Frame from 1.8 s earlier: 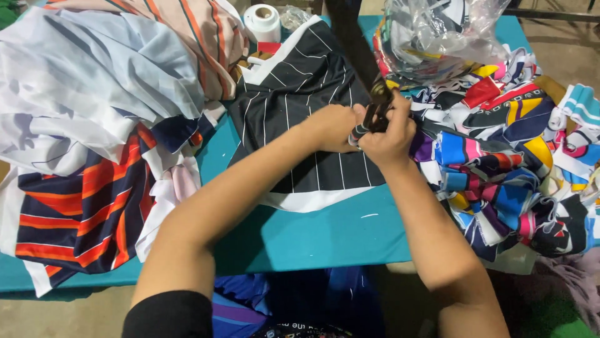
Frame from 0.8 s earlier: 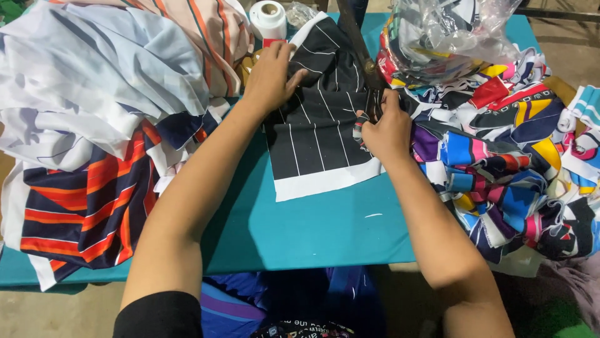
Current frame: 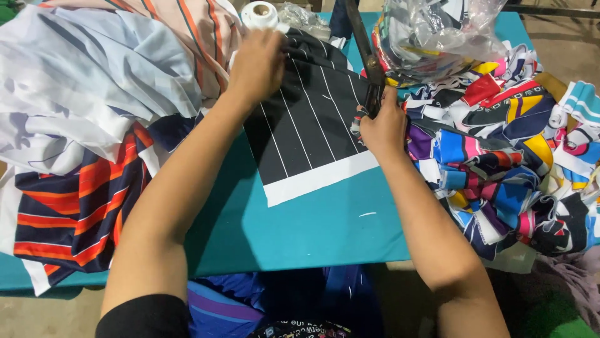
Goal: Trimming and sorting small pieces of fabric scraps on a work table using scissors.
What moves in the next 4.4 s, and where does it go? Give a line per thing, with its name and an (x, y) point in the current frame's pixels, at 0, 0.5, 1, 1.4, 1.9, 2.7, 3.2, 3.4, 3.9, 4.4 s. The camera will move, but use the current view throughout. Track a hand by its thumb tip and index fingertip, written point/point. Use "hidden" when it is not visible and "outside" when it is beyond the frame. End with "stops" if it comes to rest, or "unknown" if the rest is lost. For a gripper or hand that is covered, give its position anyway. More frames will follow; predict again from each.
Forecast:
large dark tailor's scissors: (372, 64) (370, 60) (380, 58) (375, 61) (357, 62) (362, 60) (354, 70) (358, 64) (334, 80) (369, 98)
black pinstriped fabric with white edges: (309, 115) (295, 94) (310, 117) (309, 108) (300, 106) (296, 95) (297, 97) (299, 97) (297, 94) (302, 95)
left hand: (280, 57)/(280, 43) (331, 122)/(333, 113) (323, 102)/(332, 85) (302, 107)/(302, 91) (287, 135)/(261, 133) (287, 142)/(303, 136) (289, 156)/(295, 115) (285, 149)/(296, 124) stops
right hand: (375, 121)/(377, 95) (351, 101)/(370, 88) (355, 101)/(375, 87) (362, 106)/(382, 90) (342, 108)/(359, 97) (347, 109)/(358, 94) (343, 114)/(356, 101) (343, 114)/(357, 99) (353, 130)/(352, 105) (354, 158)/(372, 139)

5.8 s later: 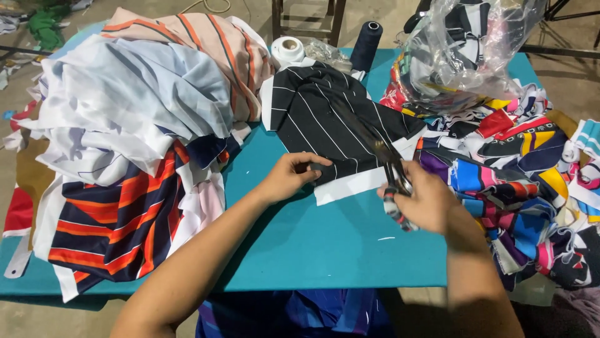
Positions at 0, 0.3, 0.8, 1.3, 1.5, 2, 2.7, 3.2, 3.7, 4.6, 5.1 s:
large dark tailor's scissors: (381, 148) (360, 152) (347, 180) (351, 191) (353, 196) (361, 231) (337, 219) (335, 214) stops
left hand: (319, 172)/(330, 162) (320, 166)/(330, 152) (323, 175)/(333, 166) (327, 178)/(336, 170) (324, 182)/(337, 178) (317, 153)/(320, 133) (320, 166)/(320, 128) (318, 172)/(318, 127) (319, 173)/(316, 125) (322, 181)/(319, 123) (318, 166)/(318, 123)
right hand: (392, 202)/(393, 172) (349, 206)/(359, 180) (359, 209)/(340, 190) (377, 217)/(345, 202) (385, 220)/(337, 242) (403, 264)/(350, 239) (361, 275)/(330, 226) (335, 255)/(328, 227) (330, 257)/(325, 229) stops

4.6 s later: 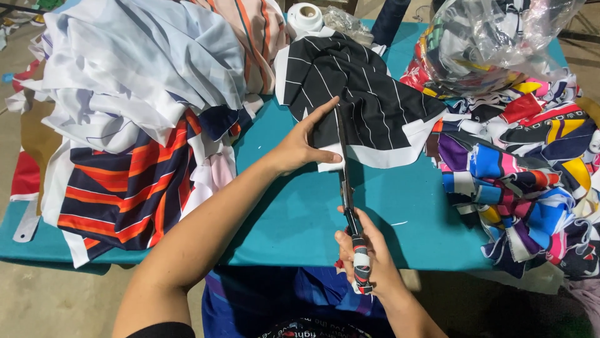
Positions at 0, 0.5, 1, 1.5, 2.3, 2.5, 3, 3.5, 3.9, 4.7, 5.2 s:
left hand: (339, 161)/(340, 99) (335, 145)/(338, 99) (334, 154)/(337, 96) (330, 135)/(332, 97) (325, 125)/(327, 95) (326, 137)/(330, 92) (324, 130)/(329, 96) (327, 144)/(330, 93) (322, 118)/(325, 96) (323, 126)/(327, 93) (323, 141)/(325, 88)

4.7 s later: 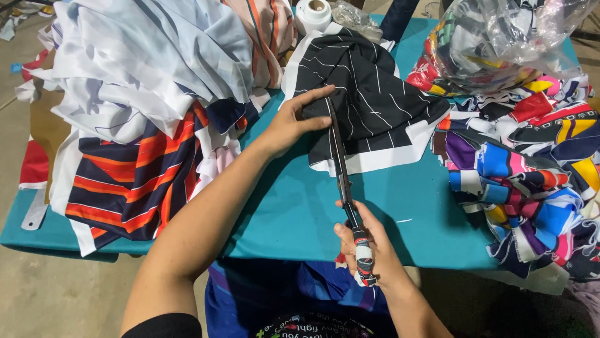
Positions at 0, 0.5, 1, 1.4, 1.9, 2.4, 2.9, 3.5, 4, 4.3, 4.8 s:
left hand: (330, 122)/(335, 88) (330, 138)/(333, 84) (325, 113)/(329, 86) (328, 136)/(333, 84) (320, 107)/(327, 88) (326, 130)/(331, 86) (320, 109)/(326, 88) (324, 133)/(326, 78) (318, 119)/(323, 83) (321, 129)/(324, 77) (325, 135)/(328, 79)

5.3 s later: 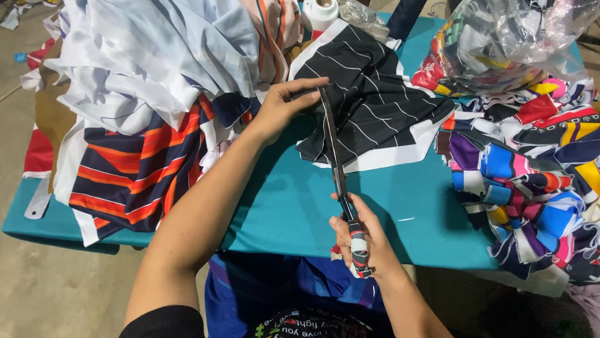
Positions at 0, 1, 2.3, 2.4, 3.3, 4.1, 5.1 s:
left hand: (319, 96)/(327, 81) (329, 128)/(330, 71) (322, 103)/(324, 73) (321, 111)/(323, 71) (317, 97)/(315, 67) (324, 123)/(320, 67) (316, 108)/(318, 70)
right hand: (333, 219)/(329, 197) (329, 214)/(328, 194) (330, 214)/(326, 195) (329, 214)/(327, 196) (327, 213)/(325, 193) (331, 206)/(325, 190) (330, 208)/(324, 191)

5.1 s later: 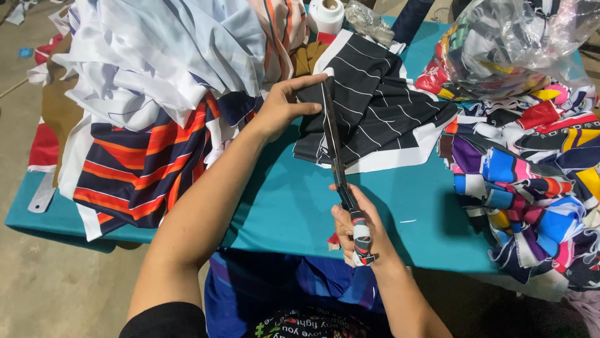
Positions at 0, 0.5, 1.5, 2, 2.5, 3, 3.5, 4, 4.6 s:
large dark tailor's scissors: (338, 170) (340, 166) (338, 165) (337, 165) (336, 165) (338, 162) (339, 158) (342, 157) (394, 112)
black pinstriped fabric with white edges: (367, 106) (369, 105) (369, 106) (369, 105) (368, 106) (374, 109) (378, 108) stops
left hand: (323, 107)/(326, 70) (328, 123)/(328, 70) (329, 118)/(328, 68) (326, 87)/(330, 84) (317, 76)/(320, 82) (328, 85)/(328, 94) (330, 88)/(333, 94) (340, 98)/(343, 102) (345, 127)/(345, 129)
right hand: (334, 207)/(329, 190) (334, 202)/(328, 185) (327, 201)/(327, 182) (328, 201)/(326, 183) (330, 201)/(325, 182) (328, 195)/(326, 179) (324, 195)/(325, 176) (331, 193)/(332, 171) (410, 153)/(406, 119)

